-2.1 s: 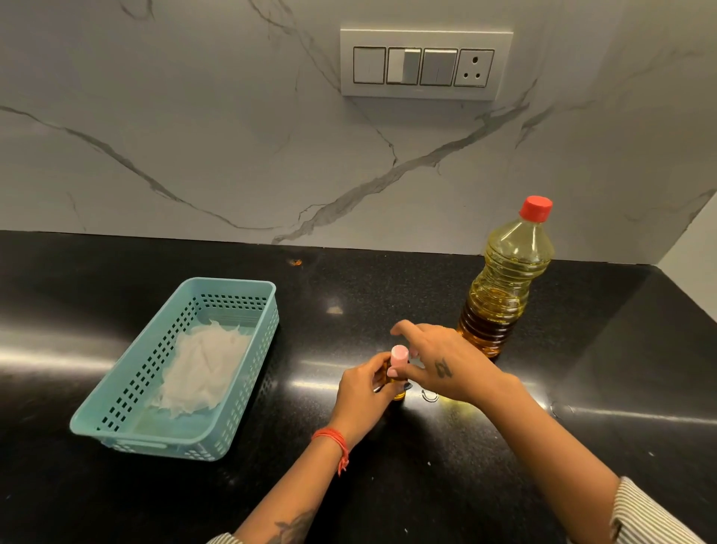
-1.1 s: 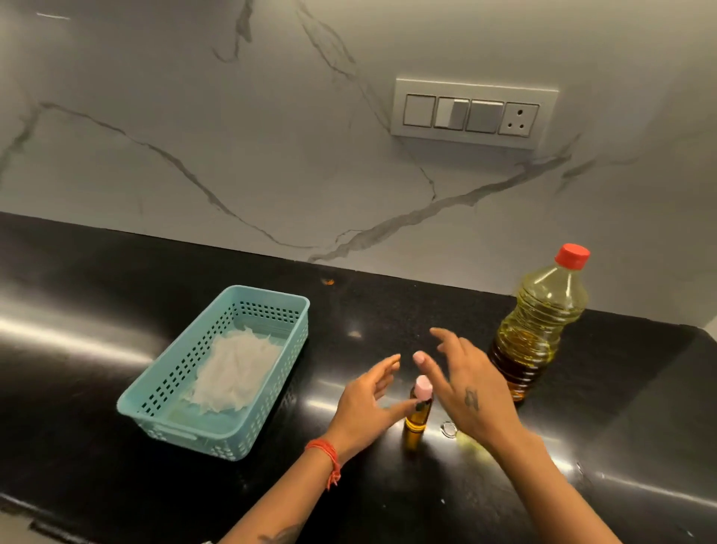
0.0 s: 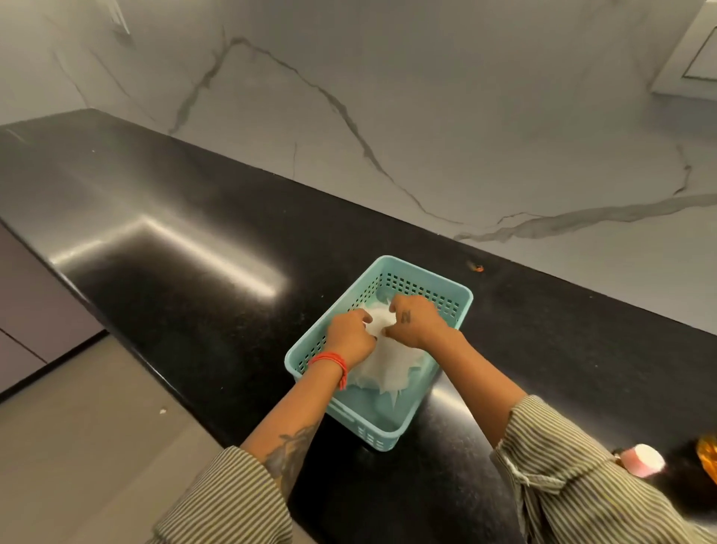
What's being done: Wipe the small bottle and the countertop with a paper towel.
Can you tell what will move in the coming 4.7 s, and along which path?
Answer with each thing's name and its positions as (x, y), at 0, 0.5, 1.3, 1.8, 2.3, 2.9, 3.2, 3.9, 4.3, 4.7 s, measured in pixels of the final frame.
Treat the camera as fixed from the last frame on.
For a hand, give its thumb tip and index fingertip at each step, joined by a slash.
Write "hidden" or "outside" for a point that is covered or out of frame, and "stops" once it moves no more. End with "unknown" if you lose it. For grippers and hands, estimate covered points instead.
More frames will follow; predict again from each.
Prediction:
white paper towel piece: (383, 342) (382, 344) (396, 316) (419, 321) (495, 343) (672, 421) outside outside outside outside
left hand: (373, 336)/(370, 317) (368, 333)/(369, 317) (396, 298)/(389, 302) (417, 289)/(423, 296) (493, 301)/(497, 300) (669, 357)/(675, 346) outside outside outside outside
right hand: (383, 327)/(393, 311) (390, 320)/(387, 321) (408, 296)/(413, 295) (440, 293)/(432, 275) (531, 305)/(515, 318) outside outside outside outside outside

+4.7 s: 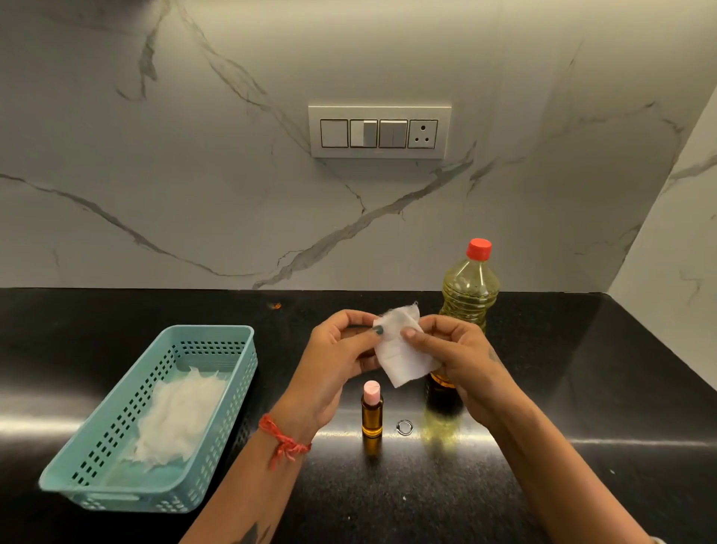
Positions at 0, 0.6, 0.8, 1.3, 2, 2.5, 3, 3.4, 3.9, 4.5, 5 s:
white paper towel piece: (403, 345) (402, 352) (400, 347) (398, 339) (404, 341) (400, 341) (404, 349) (403, 349) (403, 349) (386, 376) (368, 387)
left hand: (380, 329)/(384, 317) (389, 348)/(393, 319) (384, 339)/(388, 328) (399, 341)/(394, 330) (408, 345)/(407, 331) (399, 342)/(397, 331) (400, 353)/(402, 336) (401, 346)/(407, 340) (398, 353)/(403, 338) (379, 387)/(373, 357) (374, 392)/(374, 382)
right hand: (403, 333)/(399, 333) (404, 350)/(400, 315) (405, 342)/(404, 336) (398, 340)/(400, 336) (402, 342)/(404, 335) (404, 347)/(405, 315) (404, 351)/(401, 335) (405, 348)/(403, 334) (407, 349)/(406, 337) (384, 373)/(384, 366) (365, 390)/(359, 380)

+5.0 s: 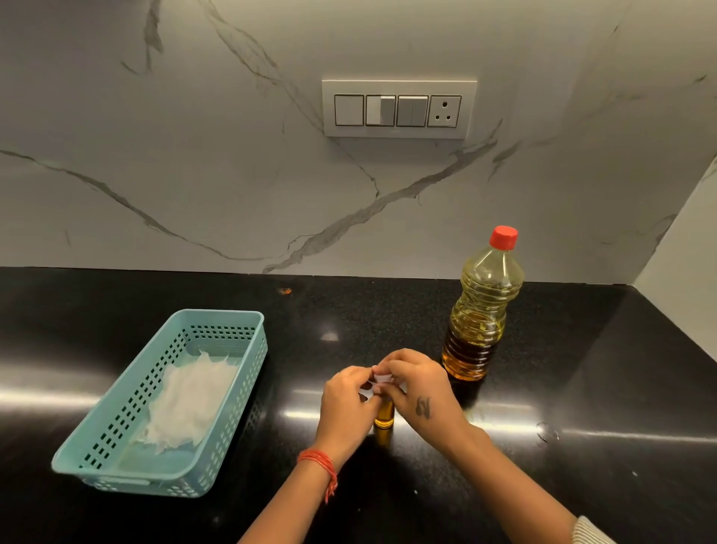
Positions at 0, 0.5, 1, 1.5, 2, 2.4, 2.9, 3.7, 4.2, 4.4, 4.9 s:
white paper towel piece: (381, 379) (387, 377) (395, 376) (394, 380) (392, 377) (395, 383) (400, 383) (393, 377) (395, 382) (395, 383) (401, 387)
right hand: (377, 382)/(372, 371) (382, 374)/(376, 369) (393, 377)/(390, 370) (393, 386)/(392, 380) (393, 385)/(384, 355) (398, 392)/(393, 383) (394, 390)/(400, 377) (391, 379)/(387, 369) (397, 385)/(390, 374) (395, 386)/(394, 381) (398, 391)/(397, 377)

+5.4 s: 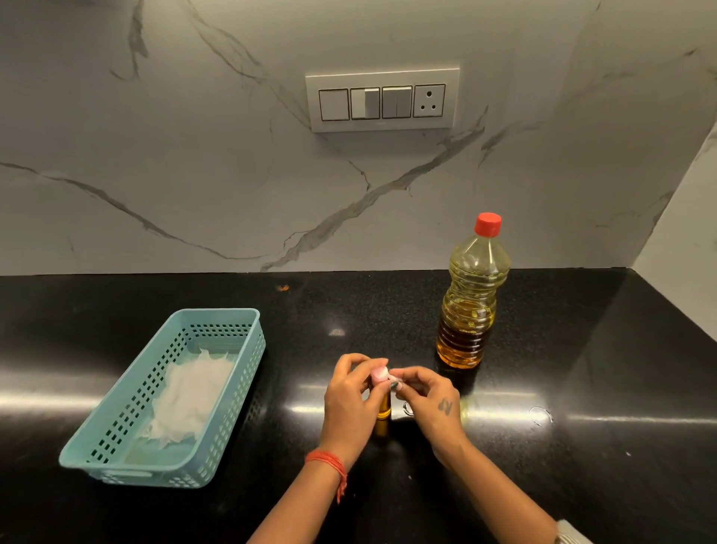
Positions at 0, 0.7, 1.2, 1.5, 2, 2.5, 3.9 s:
white paper towel piece: (394, 381) (393, 397) (388, 392) (386, 394) (383, 394) (386, 392) (374, 382)
left hand: (389, 378)/(390, 358) (373, 386)/(382, 367) (367, 391)/(372, 369) (367, 392)/(365, 370) (365, 397)/(371, 373) (366, 397)/(377, 371) (370, 393)/(372, 374)
right hand: (393, 383)/(389, 374) (393, 394)/(387, 383) (380, 396)/(381, 382) (380, 397)/(379, 383) (382, 392)/(377, 389) (380, 395)/(380, 390) (374, 386)/(371, 381)

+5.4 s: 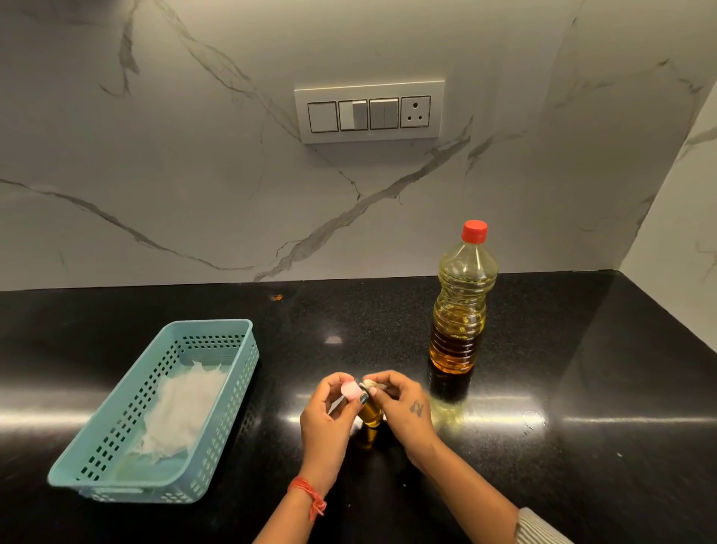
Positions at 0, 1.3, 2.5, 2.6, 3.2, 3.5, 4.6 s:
white paper towel piece: (371, 386) (375, 403) (381, 403) (377, 406) (379, 416) (366, 398) (361, 394)
left hand: (364, 397)/(358, 382) (354, 400)/(350, 377) (347, 402)/(350, 377) (345, 401)/(348, 377) (346, 399)/(346, 383) (346, 400)/(339, 378) (351, 399)/(348, 377)
right hand: (367, 389)/(362, 381) (372, 407)/(369, 399) (382, 405)/(374, 400) (375, 406)/(366, 398) (381, 418)/(370, 410) (363, 398)/(357, 394) (363, 396)/(354, 391)

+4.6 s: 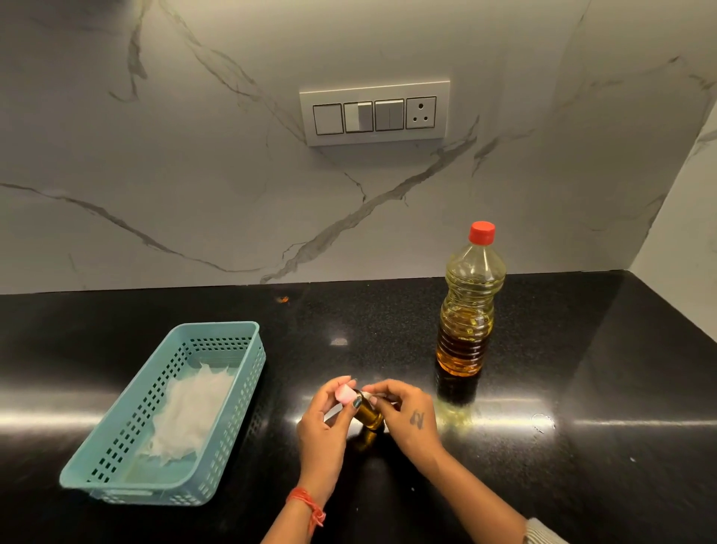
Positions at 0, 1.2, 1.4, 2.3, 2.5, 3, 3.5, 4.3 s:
white paper towel piece: (369, 397) (373, 396) (381, 415) (380, 415) (378, 415) (374, 416) (372, 406) (368, 420)
left hand: (358, 401)/(355, 380) (352, 398)/(349, 373) (355, 398)/(359, 382) (360, 384)/(369, 376) (373, 386)/(371, 377) (358, 386)/(361, 387) (364, 387)/(364, 390) (342, 391)/(338, 378)
right hand: (370, 398)/(361, 394) (375, 399)/(367, 391) (384, 415)/(371, 412) (380, 394)/(368, 388) (378, 389)/(369, 383) (371, 418)/(361, 410) (373, 410)/(364, 399) (370, 420)/(353, 396)

